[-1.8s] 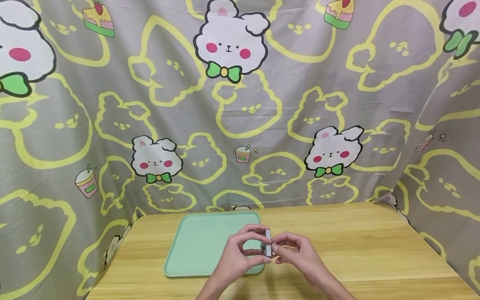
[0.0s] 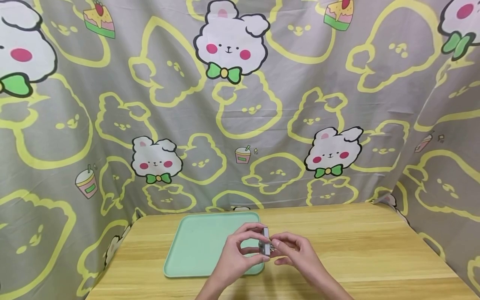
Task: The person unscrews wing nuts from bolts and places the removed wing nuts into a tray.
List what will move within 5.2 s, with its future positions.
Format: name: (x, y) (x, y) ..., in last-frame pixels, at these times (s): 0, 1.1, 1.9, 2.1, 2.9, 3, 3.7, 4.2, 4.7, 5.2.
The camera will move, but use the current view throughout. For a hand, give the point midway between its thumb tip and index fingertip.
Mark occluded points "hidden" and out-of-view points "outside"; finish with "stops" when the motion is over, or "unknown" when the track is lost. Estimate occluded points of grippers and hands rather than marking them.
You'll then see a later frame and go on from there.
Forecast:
right hand: (272, 242) (270, 247) (270, 255) (269, 255) (270, 246) (269, 249) (267, 257) (266, 258) (271, 244) (270, 247)

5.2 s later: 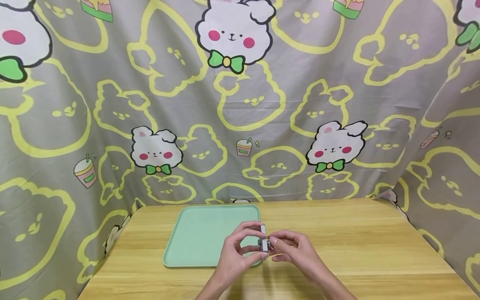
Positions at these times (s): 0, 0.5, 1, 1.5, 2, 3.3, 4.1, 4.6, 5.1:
gray metal block with bolt: (264, 240) (264, 240) (260, 239) (259, 238) (261, 240) (263, 242) (260, 240) (266, 227) (268, 224)
silver wing nut: (271, 244) (271, 244) (268, 243) (268, 241) (269, 242) (270, 245) (269, 243) (273, 230) (276, 226)
left hand: (267, 247) (268, 248) (264, 244) (262, 243) (264, 246) (267, 248) (265, 245) (269, 233) (272, 229)
right hand: (270, 241) (269, 245) (267, 247) (267, 248) (271, 238) (268, 249) (270, 238) (274, 224) (273, 224)

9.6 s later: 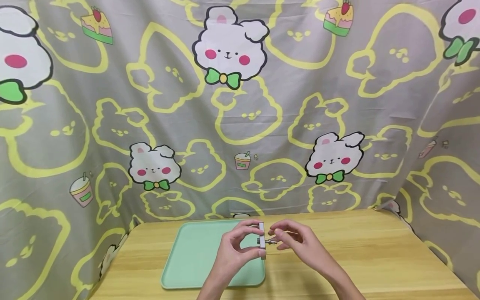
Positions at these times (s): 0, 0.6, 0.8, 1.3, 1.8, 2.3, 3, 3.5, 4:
right hand: (273, 233) (271, 240) (270, 241) (268, 244) (267, 246) (266, 248) (275, 239) (272, 244) (269, 247)

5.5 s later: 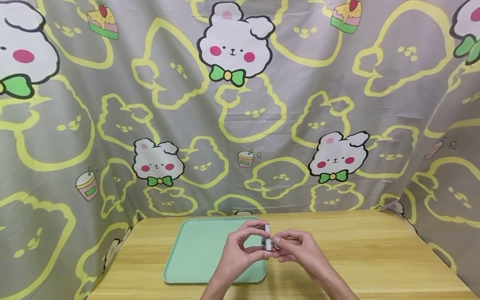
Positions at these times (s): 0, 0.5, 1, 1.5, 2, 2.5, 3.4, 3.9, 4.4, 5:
right hand: (273, 242) (274, 243) (271, 246) (271, 244) (277, 236) (273, 243) (271, 247) (271, 248) (279, 234) (276, 245)

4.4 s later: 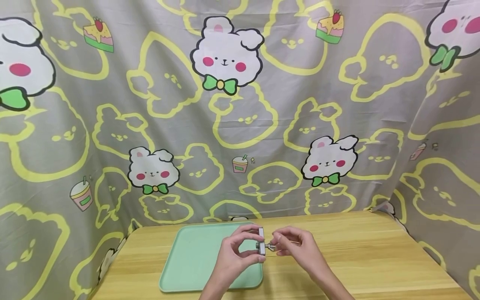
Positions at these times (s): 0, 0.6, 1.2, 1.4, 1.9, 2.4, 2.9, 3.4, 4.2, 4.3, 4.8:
right hand: (274, 237) (270, 247) (268, 247) (267, 248) (266, 252) (269, 240) (268, 248) (269, 247) (267, 250) (268, 251) (267, 245)

